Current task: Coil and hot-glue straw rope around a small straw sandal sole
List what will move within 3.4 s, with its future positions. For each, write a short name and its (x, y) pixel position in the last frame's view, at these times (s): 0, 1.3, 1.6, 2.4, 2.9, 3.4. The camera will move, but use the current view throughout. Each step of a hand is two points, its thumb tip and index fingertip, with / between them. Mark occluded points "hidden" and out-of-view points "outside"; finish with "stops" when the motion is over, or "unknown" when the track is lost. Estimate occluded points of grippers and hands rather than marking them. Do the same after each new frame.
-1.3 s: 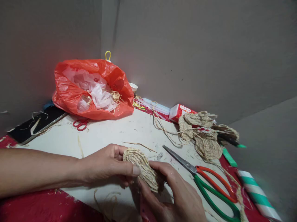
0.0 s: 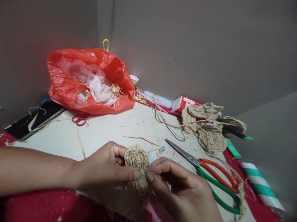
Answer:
small woven straw sandal sole: (138, 169) (137, 172) (135, 161) (141, 157) (127, 174) (135, 168)
braided straw rope: (241, 197) (248, 198) (251, 199) (256, 201) (242, 199) (245, 195)
left hand: (147, 177)/(145, 180) (149, 179)/(141, 179) (145, 165)/(140, 166) (136, 135)/(137, 138) (144, 162)/(139, 183) (147, 165)/(142, 177)

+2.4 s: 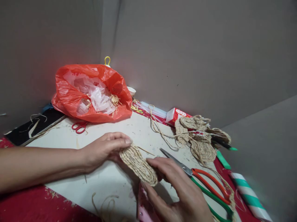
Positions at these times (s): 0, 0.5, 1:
small woven straw sandal sole: (138, 165) (125, 181) (133, 176)
braided straw rope: (232, 202) (219, 199) (223, 198)
left hand: (134, 144)/(135, 146) (141, 169)/(136, 190) (144, 172)/(139, 185)
right hand: (149, 180)/(148, 163) (147, 188)/(138, 178) (152, 183)/(148, 163)

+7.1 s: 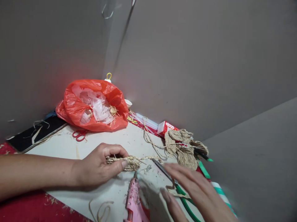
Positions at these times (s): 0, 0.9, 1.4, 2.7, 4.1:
small woven straw sandal sole: (124, 163) (126, 167) (129, 167) (178, 150) (139, 160)
braided straw rope: (162, 165) (150, 163) outside outside (218, 221)
left hand: (126, 162)/(127, 166) (129, 163)/(128, 167) (133, 158)/(128, 161) (176, 144)/(178, 121) (149, 152)/(144, 148)

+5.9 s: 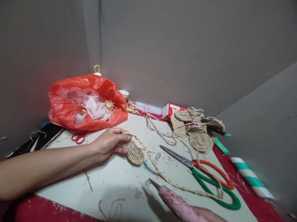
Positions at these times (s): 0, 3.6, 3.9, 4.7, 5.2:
small woven straw sandal sole: (133, 150) (138, 151) (138, 149) (138, 147) (133, 137)
pink hot glue gun: hidden (188, 173) (188, 174) (189, 174) (170, 181)
braided straw rope: (172, 183) (148, 139) (148, 139) (148, 138) (156, 156)
left hand: (132, 139)/(130, 138) (136, 141)/(129, 137) (135, 139)/(128, 134) (134, 137)/(127, 133) (131, 127)/(122, 124)

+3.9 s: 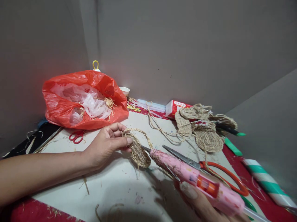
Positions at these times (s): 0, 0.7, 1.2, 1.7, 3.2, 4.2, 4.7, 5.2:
small woven straw sandal sole: (138, 151) (137, 149) (132, 138) (133, 151) (131, 161) (135, 165) (137, 161) (136, 161)
pink hot glue gun: (195, 179) (197, 180) (171, 193) (144, 206) stops
braided straw rope: (148, 139) (149, 139) (158, 160) (145, 144) (144, 147) (149, 155) (152, 156) (233, 204)
left hand: (135, 140)/(127, 134) (134, 137)/(126, 133) (129, 126)/(120, 123) (133, 138)/(123, 132) (133, 150)/(130, 137) (136, 154)/(139, 143) (135, 148)/(135, 140) (136, 147)/(134, 139)

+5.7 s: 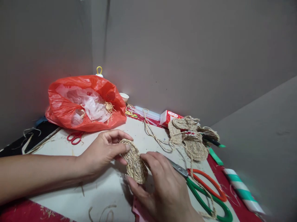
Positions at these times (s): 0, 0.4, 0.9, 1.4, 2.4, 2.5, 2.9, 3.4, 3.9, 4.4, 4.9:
small woven straw sandal sole: (134, 162) (135, 160) (142, 164) (141, 171) (141, 179) (141, 177) (140, 175) (138, 173) (145, 163) (138, 157) (136, 166)
braided straw rope: (209, 204) (205, 196) (216, 197) (230, 207) outside outside outside outside outside (233, 219) (157, 190)
left hand: (133, 147)/(131, 141) (134, 147)/(132, 141) (137, 174)/(142, 141) (134, 193)/(146, 153) (129, 202)/(142, 162) (130, 201)/(142, 162) (134, 200)/(141, 159) (134, 201)/(142, 160) (140, 203)/(150, 152) (141, 156)/(136, 156) (143, 166)/(136, 166)
right hand: (135, 173)/(141, 157) (138, 171)/(141, 154) (147, 178)/(150, 156) (147, 184)/(150, 160) (152, 195)/(151, 166) (151, 193)/(151, 166) (150, 191)/(153, 163) (148, 190)/(152, 165) (148, 177)/(156, 157) (152, 171)/(149, 158) (144, 167)/(146, 169)

